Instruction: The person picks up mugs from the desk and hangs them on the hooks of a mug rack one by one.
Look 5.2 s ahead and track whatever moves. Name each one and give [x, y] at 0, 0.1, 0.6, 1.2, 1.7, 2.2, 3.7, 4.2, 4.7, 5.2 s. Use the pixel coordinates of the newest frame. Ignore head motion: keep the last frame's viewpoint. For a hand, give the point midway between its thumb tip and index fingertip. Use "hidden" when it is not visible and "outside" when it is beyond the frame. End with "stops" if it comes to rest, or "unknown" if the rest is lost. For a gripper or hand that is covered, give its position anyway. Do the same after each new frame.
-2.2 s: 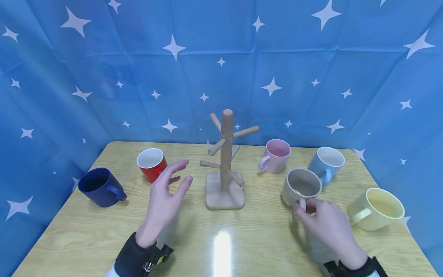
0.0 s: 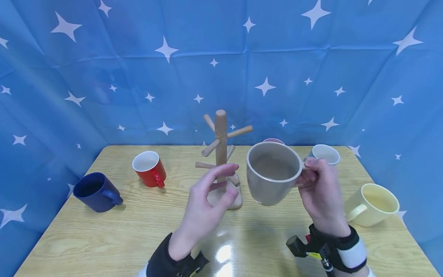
gray ceramic mug: [273, 173] [269, 175] [253, 182] [243, 188] [233, 192] [230, 192] [202, 197] [194, 196] [192, 193] [185, 189]
left hand: [236, 176] [236, 175] [235, 173] [237, 179] [233, 182] [230, 180] [203, 181] [194, 178] [191, 176] [181, 170]
right hand: [309, 169] [306, 169] [290, 177] [280, 182] [272, 189] [267, 187] [252, 137] [229, 128] [219, 119] [215, 121]

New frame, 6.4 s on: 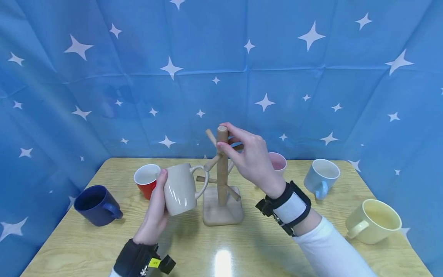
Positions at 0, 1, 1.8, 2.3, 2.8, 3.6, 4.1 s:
gray ceramic mug: [181, 189] [184, 190] [190, 193] [192, 195] [193, 195] [198, 195] [200, 195]
left hand: [169, 170] [172, 172] [180, 174] [181, 176] [183, 176] [187, 177] [189, 177]

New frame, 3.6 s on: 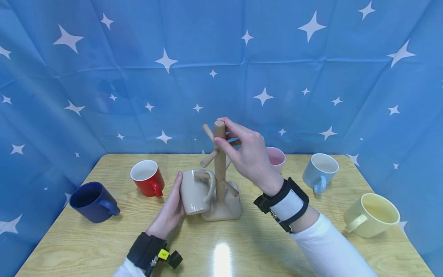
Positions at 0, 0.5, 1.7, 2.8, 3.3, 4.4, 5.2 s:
left hand: [185, 173] [187, 173] [189, 170] [188, 174] [181, 176] [154, 183] [156, 186]
right hand: [216, 131] [216, 131] [216, 131] [216, 131] [231, 134] [257, 165] [257, 166]

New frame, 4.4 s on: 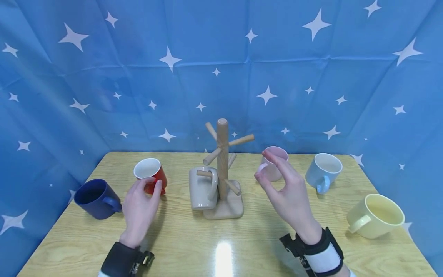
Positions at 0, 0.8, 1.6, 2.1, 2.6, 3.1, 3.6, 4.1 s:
red mug with white interior: [150, 173] [150, 173] [149, 173] [150, 172] [149, 174] [150, 174] [162, 180] [174, 187]
left hand: [157, 181] [159, 184] [146, 186] [145, 181] [139, 176] [133, 178] [138, 179] [151, 182]
right hand: [260, 164] [260, 165] [252, 169] [251, 170] [246, 172] [240, 176] [235, 176] [230, 177]

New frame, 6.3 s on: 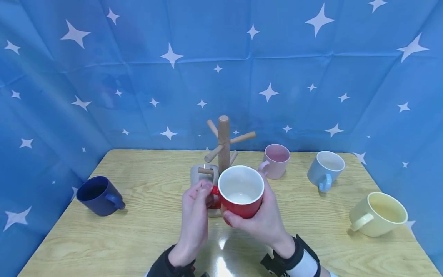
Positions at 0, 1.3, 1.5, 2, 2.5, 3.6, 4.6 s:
red mug with white interior: [241, 193] [255, 191] [260, 188] [265, 186] [268, 184] [262, 187] [259, 188]
left hand: [212, 192] [221, 181] [215, 176] [195, 155] [201, 133] [224, 121] [227, 123]
right hand: [231, 190] [247, 183] [252, 181] [258, 178] [261, 178] [257, 180] [254, 181]

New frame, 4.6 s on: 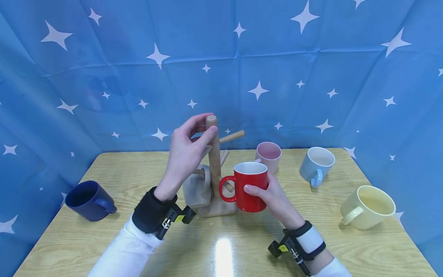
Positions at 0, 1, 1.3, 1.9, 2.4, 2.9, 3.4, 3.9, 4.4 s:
red mug with white interior: [251, 186] [244, 189] [242, 190] [239, 190] [237, 190] [235, 190] [233, 192] stops

